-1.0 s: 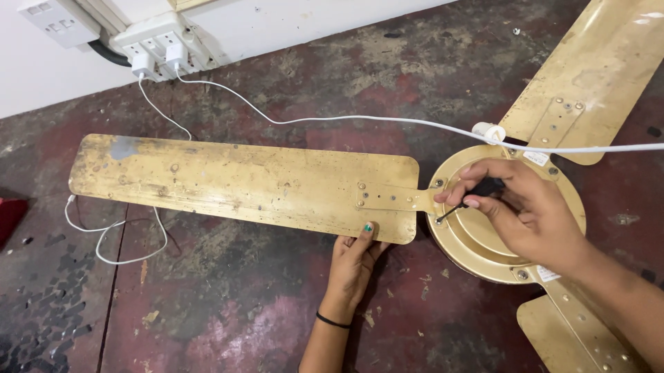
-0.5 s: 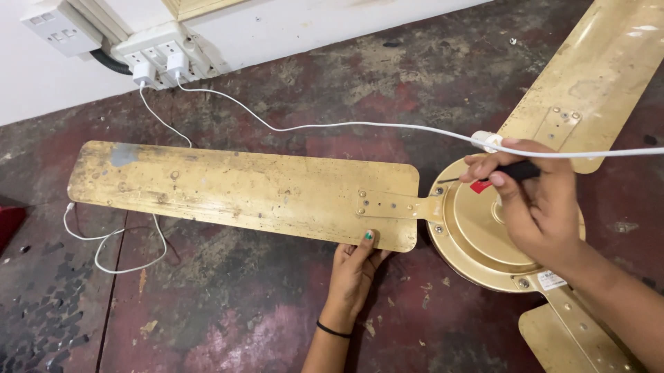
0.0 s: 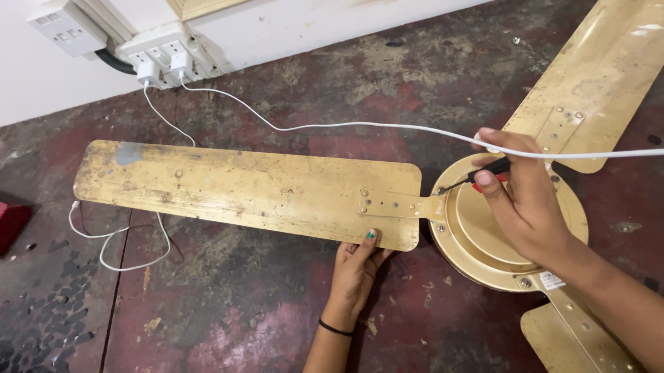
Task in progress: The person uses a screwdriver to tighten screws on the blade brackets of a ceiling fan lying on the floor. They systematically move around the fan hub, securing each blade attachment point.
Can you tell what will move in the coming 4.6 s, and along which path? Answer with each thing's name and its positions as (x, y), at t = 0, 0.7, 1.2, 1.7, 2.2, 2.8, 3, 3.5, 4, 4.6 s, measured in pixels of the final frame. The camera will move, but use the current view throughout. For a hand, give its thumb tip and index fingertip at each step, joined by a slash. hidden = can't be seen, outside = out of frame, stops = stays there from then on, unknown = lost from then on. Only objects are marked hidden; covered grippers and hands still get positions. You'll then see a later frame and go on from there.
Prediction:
black-handled screwdriver: (486, 172) (484, 171) (484, 172) (477, 179) (474, 183) (524, 228) (507, 224) (489, 221) (503, 221) (621, 298)
right hand: (482, 175)/(483, 137) (497, 168)/(503, 136) (491, 166)/(498, 136) (492, 177)/(479, 152) (479, 182)/(478, 166) (524, 227)/(574, 210) (506, 225)/(553, 197) (495, 226)/(511, 205) (497, 220)/(517, 198) (619, 307)/(663, 293)

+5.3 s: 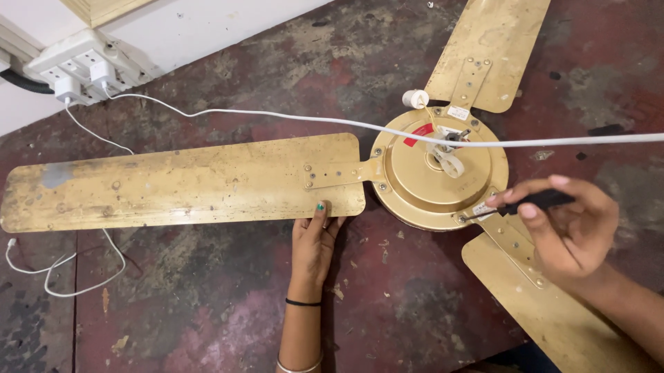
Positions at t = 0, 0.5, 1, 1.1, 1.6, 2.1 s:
black-handled screwdriver: (519, 205) (532, 167) (510, 195) (504, 202) (504, 196) (519, 183)
right hand: (528, 209)/(554, 182) (536, 158)/(564, 127) (541, 194)/(532, 168) (528, 205)/(519, 184) (525, 198)/(525, 171) (538, 177)/(556, 157)

